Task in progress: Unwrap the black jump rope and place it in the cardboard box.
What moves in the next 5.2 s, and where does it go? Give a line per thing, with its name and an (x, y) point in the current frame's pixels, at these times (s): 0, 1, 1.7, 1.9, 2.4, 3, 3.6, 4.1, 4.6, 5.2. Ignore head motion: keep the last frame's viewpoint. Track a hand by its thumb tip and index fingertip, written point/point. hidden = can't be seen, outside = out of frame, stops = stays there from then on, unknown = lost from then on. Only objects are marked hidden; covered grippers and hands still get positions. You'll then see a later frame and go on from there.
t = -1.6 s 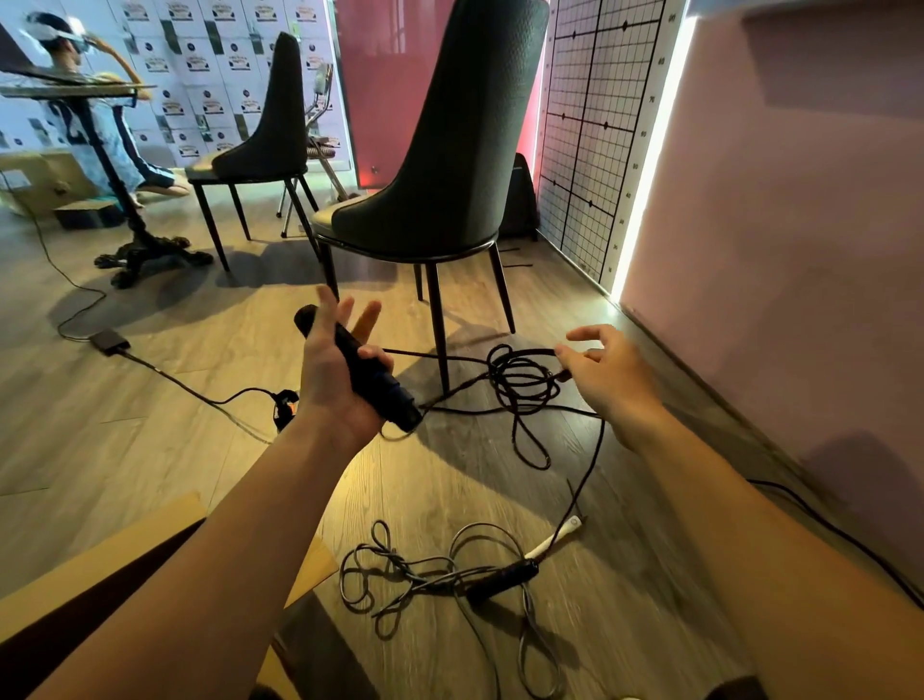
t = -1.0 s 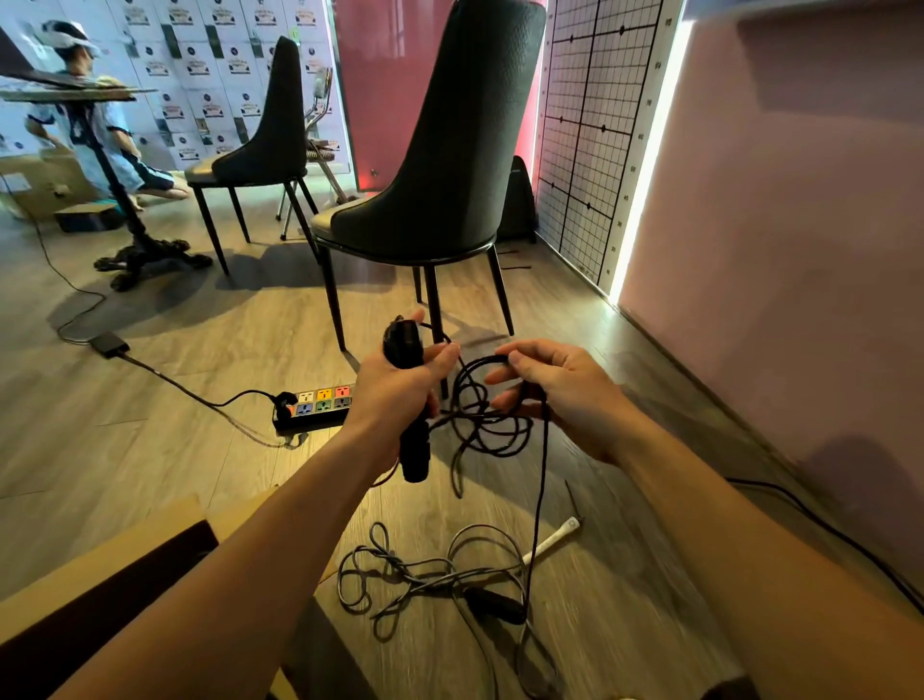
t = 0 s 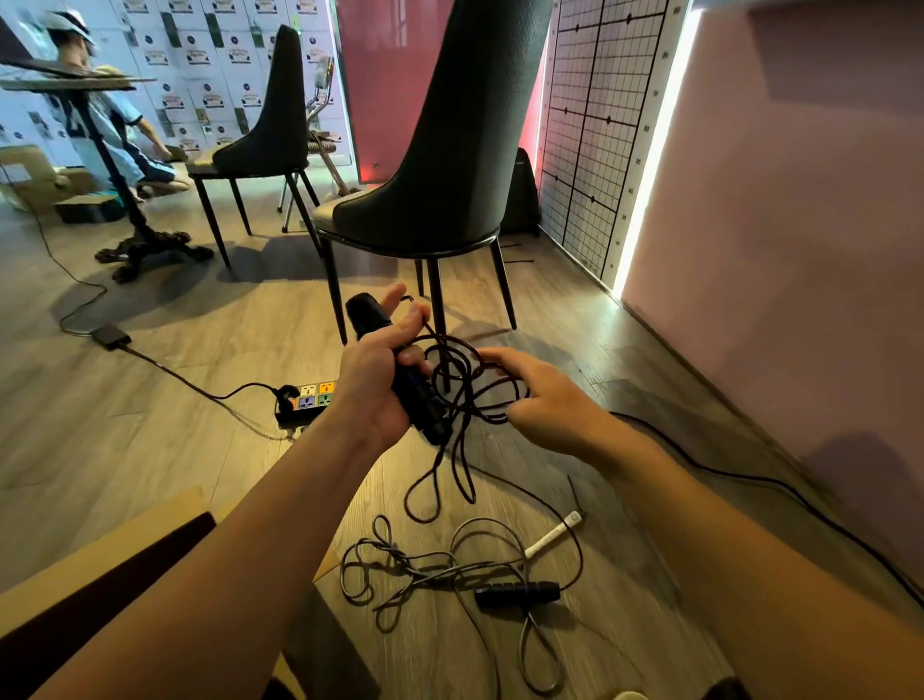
black jump rope: (414, 394) (397, 402) (341, 384) (373, 379) (395, 377) (315, 363) (413, 378) (300, 372) (325, 386) (299, 406)
left hand: (422, 318)/(418, 291) (416, 330)/(399, 315) (325, 317)/(297, 308) (357, 310)/(345, 301) (387, 301)/(382, 295) (293, 305)/(279, 303) (406, 302)/(402, 296) (276, 311)/(264, 315) (305, 331)/(289, 333) (286, 353)/(277, 353)
right hand: (514, 413)/(471, 365) (491, 379)/(478, 391) (679, 416)/(676, 415) (636, 437)/(637, 448) (432, 417)/(437, 409) (649, 418)/(648, 435) (446, 434)/(430, 396) (518, 353)/(511, 373) (612, 338)/(619, 383) (683, 369)/(662, 383)

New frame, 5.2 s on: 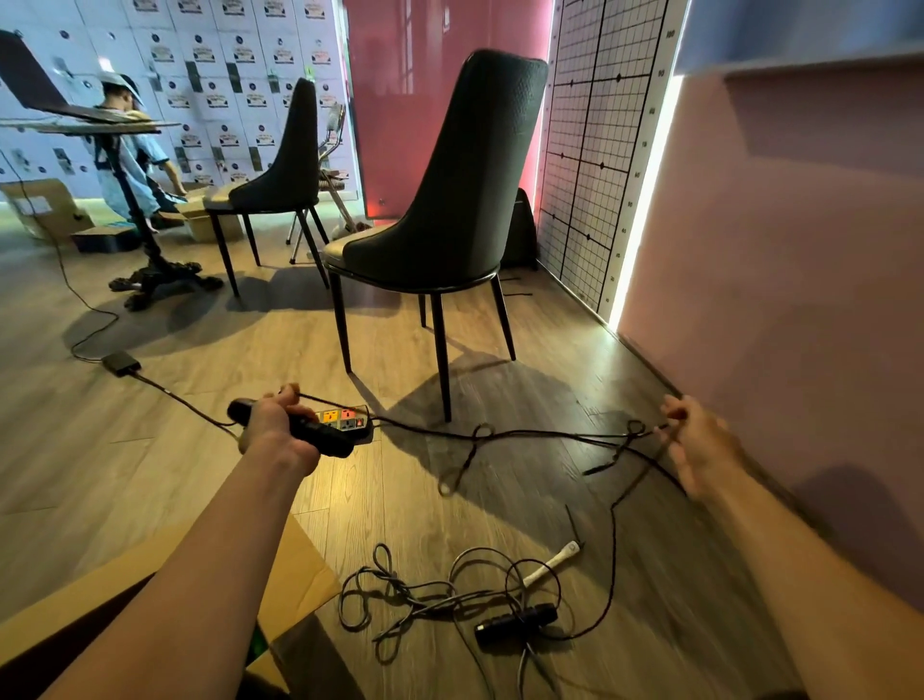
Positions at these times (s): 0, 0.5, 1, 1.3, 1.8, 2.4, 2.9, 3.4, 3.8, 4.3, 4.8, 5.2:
black jump rope: (315, 434) (361, 426) (424, 439) (407, 459) (344, 376) (427, 442) (311, 372) (327, 375) (394, 467) (431, 463) (432, 457) (445, 436)
left hand: (303, 385)/(295, 385) (373, 369)/(374, 354) (454, 377)/(462, 364) (451, 364)/(450, 405) (316, 323)/(333, 335) (422, 339)/(454, 408) (228, 337)/(285, 336) (302, 324)/(307, 331) (432, 441)/(431, 444) (450, 459)/(466, 421) (459, 452)/(463, 423) (465, 474)/(460, 460)
right hand: (668, 404)/(650, 417) (572, 464)/(591, 470) (463, 419)/(447, 426) (548, 361)/(535, 383) (484, 434)/(518, 466) (497, 403)/(534, 427) (541, 381)/(543, 421) (601, 343)/(603, 374) (635, 331)/(626, 369) (576, 421)/(562, 400) (475, 438)/(471, 436) (491, 398)/(504, 417)

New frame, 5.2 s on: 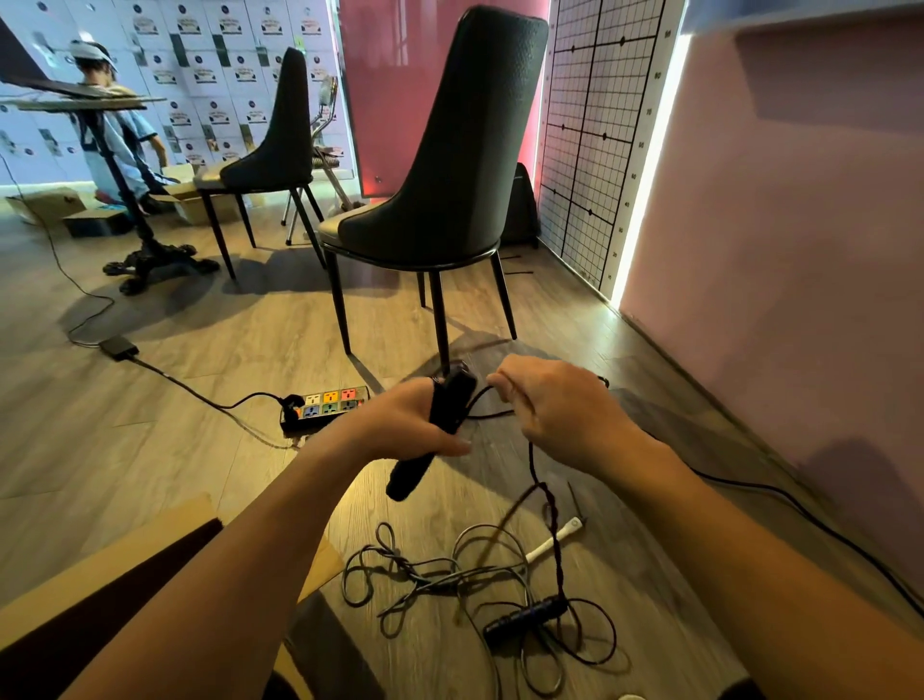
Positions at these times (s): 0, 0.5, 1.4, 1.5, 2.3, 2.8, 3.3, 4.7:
black jump rope: (445, 413) (422, 411) (352, 339) (380, 332) (426, 368) (377, 349) (407, 426) (389, 376)
left hand: (466, 451)/(461, 437) (419, 309)/(444, 369) (322, 297)/(341, 303) (393, 315)/(400, 319) (341, 297)/(421, 315) (303, 307)/(359, 307) (448, 370)/(435, 409) (367, 309)/(377, 326)
right hand: (492, 372)/(505, 392) (511, 375)/(489, 361) (502, 372)/(538, 410) (504, 365)/(535, 401) (505, 385)/(495, 382) (504, 381)/(504, 402) (538, 348)/(534, 358) (622, 373)/(631, 406)

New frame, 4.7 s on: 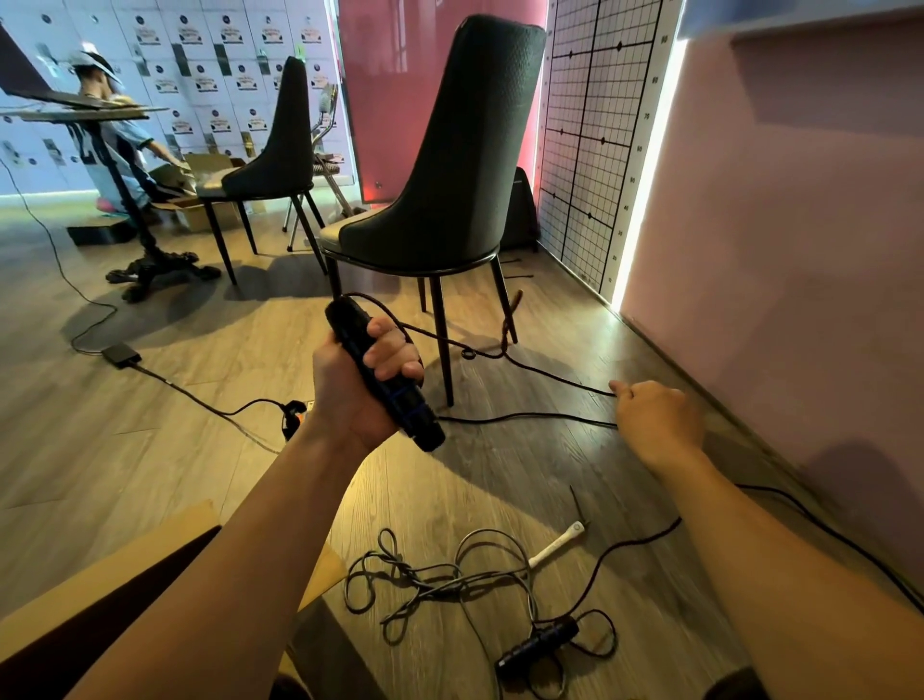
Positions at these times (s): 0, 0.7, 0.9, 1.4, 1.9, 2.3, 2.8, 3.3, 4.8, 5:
black jump rope: (390, 382) (423, 401) (431, 403) (404, 391) (381, 354) (399, 348) (431, 438) (416, 423) (390, 415) (426, 436)
left hand: (368, 316)/(378, 334) (416, 319)/(435, 355) (425, 319)/(443, 357) (387, 311)/(402, 337) (310, 336)/(359, 315) (374, 304)/(409, 319) (508, 400)/(471, 433) (449, 357)/(453, 421) (410, 335)/(429, 387) (454, 365)/(476, 428)
right hand: (622, 377)/(632, 409) (575, 397)/(549, 370) (507, 355)/(486, 318) (498, 380)/(480, 355) (468, 426)/(455, 447) (486, 370)/(482, 424) (515, 358)/(510, 362) (505, 356)/(504, 348) (525, 350)/(524, 338) (520, 347)/(524, 347)

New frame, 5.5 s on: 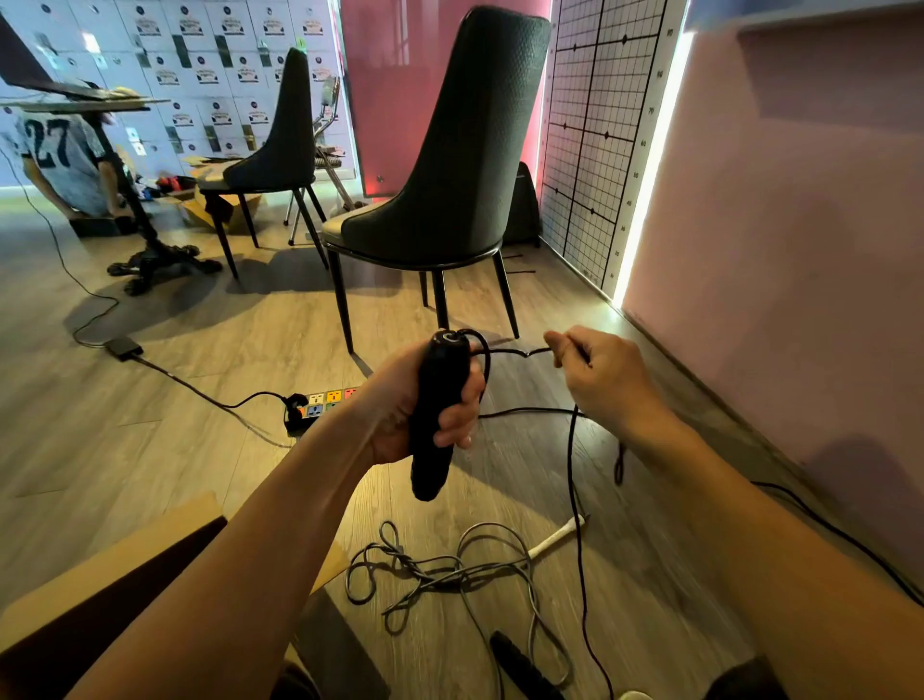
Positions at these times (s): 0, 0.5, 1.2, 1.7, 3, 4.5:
black jump rope: (437, 414) (415, 386) (400, 333) (327, 336) (430, 424) (338, 344)
left hand: (466, 345)/(468, 394) (409, 313)/(434, 337) (346, 285)/(377, 283) (303, 294)/(305, 296) (457, 351)/(467, 413) (363, 335)/(355, 345)
right hand: (545, 338)/(552, 369) (486, 375)/(487, 410) (491, 408)/(478, 420) (556, 387)/(546, 401) (500, 382)/(482, 378) (577, 336)/(589, 360)

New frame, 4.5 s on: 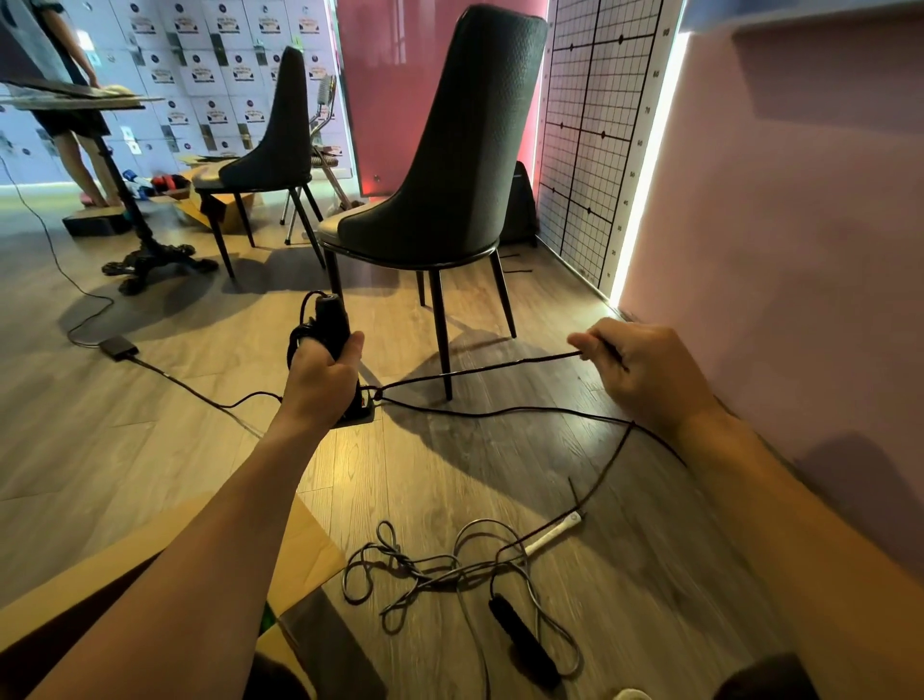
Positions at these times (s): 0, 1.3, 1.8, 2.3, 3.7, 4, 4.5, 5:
black jump rope: (335, 343) (332, 328) (429, 457) (352, 329) (414, 409) (431, 454) (403, 407) (413, 424)
left hand: (359, 335)/(352, 345) (271, 306)/(316, 299) (465, 373)/(474, 460) (312, 308)/(343, 295) (428, 367)/(437, 405) (477, 365)/(469, 470) (431, 345)/(436, 387) (398, 313)/(417, 364)
right hand: (574, 336)/(586, 359) (492, 416)/(506, 444) (499, 351)/(509, 363) (470, 437)/(500, 462) (468, 407)/(468, 405) (472, 388)/(501, 402) (475, 378)/(459, 376) (454, 453)/(427, 396)

